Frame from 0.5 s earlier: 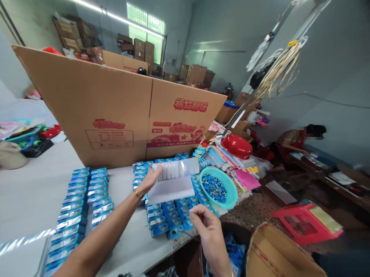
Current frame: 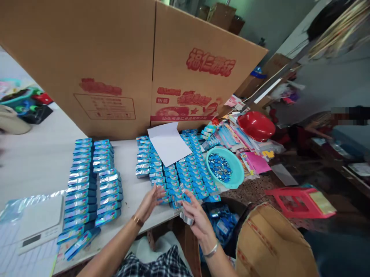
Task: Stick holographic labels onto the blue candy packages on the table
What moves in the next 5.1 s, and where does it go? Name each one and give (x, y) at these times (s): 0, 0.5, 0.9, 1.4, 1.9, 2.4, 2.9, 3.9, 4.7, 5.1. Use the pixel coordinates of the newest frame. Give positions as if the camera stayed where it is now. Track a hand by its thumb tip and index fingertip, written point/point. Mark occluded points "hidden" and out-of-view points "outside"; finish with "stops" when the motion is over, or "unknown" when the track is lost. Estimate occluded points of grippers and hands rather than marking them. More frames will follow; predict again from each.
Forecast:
small row of blue candy packages: (159, 185) (159, 185) (159, 185) (159, 185) (159, 185) (160, 188) (159, 190) (154, 193) (137, 194) (137, 194)
holographic label: (186, 218) (164, 211) (160, 203) (159, 202) (160, 201) hidden hidden hidden hidden hidden
holographic label: hidden hidden hidden hidden hidden hidden hidden (188, 205) (170, 218) (173, 214)
holographic label: hidden hidden hidden hidden hidden hidden hidden (183, 226) (180, 246) (182, 234)
left hand: (156, 183)/(163, 186) (162, 207)/(160, 213) (156, 202)/(157, 203) (155, 201)/(156, 203) (155, 201)/(154, 202) (171, 204)/(166, 178) (163, 197)/(163, 179) (155, 206)/(160, 186) (169, 217)/(170, 214) (172, 209)/(172, 212)
right hand: (184, 203)/(184, 191) (168, 204)/(176, 192) (166, 198)/(173, 188) (166, 197)/(172, 187) (166, 197)/(169, 187) (184, 195)/(192, 189) (167, 198)/(167, 187) (188, 206)/(188, 207) (172, 221)/(172, 226) (178, 211)/(177, 213)

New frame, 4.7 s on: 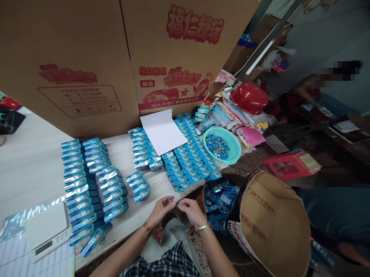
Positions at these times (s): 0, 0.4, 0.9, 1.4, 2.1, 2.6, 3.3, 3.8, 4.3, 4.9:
holographic label: (176, 202) (179, 197) (181, 186) (181, 187) (177, 183) (178, 183) (178, 182) hidden hidden hidden
holographic label: (190, 224) (189, 214) (195, 196) (195, 199) (189, 197) (189, 197) (187, 187) (175, 178) stops
left hand: (175, 201)/(175, 199) (177, 193)/(178, 196) (175, 185)/(176, 187) (177, 186)/(178, 188) (173, 184)/(174, 183) (174, 183)/(174, 184) (186, 187)/(186, 189) (170, 178)/(169, 174) (168, 179)/(164, 173) (171, 178)/(168, 177)
right hand: (178, 204)/(179, 208) (183, 194)/(182, 196) (186, 183)/(187, 185) (185, 183)/(188, 187) (182, 180)/(182, 183) (182, 180)/(182, 178) (183, 173)/(185, 176) (180, 174)/(178, 168) stops

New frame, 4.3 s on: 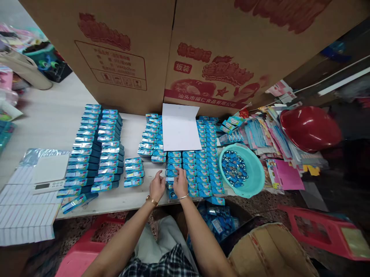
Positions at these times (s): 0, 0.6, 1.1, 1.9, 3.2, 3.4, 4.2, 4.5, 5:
left hand: (164, 178)/(162, 170) (167, 178)/(165, 175) (170, 188)/(166, 187) (170, 191)/(171, 193) (173, 195)/(171, 194) (170, 191)/(170, 196) (170, 192)/(172, 193) (172, 192)/(173, 197) unknown
right hand: (178, 178)/(175, 169) (177, 179)/(175, 171) (238, 163)/(238, 161) (180, 199)/(179, 200) (175, 194)/(176, 192) (178, 195)/(177, 194) (170, 197)/(175, 192) (176, 196)/(178, 191) (173, 194)/(177, 191)

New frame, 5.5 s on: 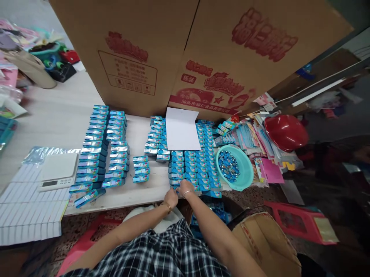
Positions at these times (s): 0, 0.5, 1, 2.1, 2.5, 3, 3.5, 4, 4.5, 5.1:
holographic label sheet: (182, 129) (182, 129) (182, 129) (182, 129) (182, 129) (182, 129) (182, 129) (182, 129) (180, 137) (183, 154)
right hand: (177, 190)/(180, 188) (178, 191)/(181, 190) (192, 171)/(194, 178) (202, 133)/(205, 129) (180, 186)/(185, 188) (178, 187)/(179, 185) (176, 188)/(180, 185) (176, 190)/(179, 187) (197, 124)/(201, 122) (204, 175)/(199, 172)

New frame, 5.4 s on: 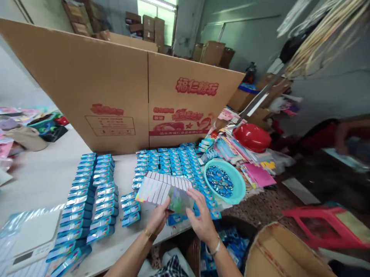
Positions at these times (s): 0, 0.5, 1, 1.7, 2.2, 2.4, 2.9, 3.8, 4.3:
holographic label sheet: (165, 192) (136, 202) (148, 185) (142, 182) (132, 195) (126, 197) (121, 204) (127, 203) (121, 211)
left hand: (170, 196)/(171, 190) (160, 194)/(165, 189) (160, 184)/(170, 180) (152, 178)/(162, 168) (145, 190)/(155, 171) (139, 194)/(149, 171) (134, 196)/(148, 174) (151, 194)/(158, 180) (154, 200)/(156, 190)
right hand: (189, 207)/(185, 192) (170, 196)/(166, 184) (174, 187)/(168, 180) (172, 183)/(165, 177) (173, 193)/(173, 187) (169, 190)/(175, 174) (175, 199)/(180, 188) (162, 217)/(149, 196) (161, 220)/(165, 190)

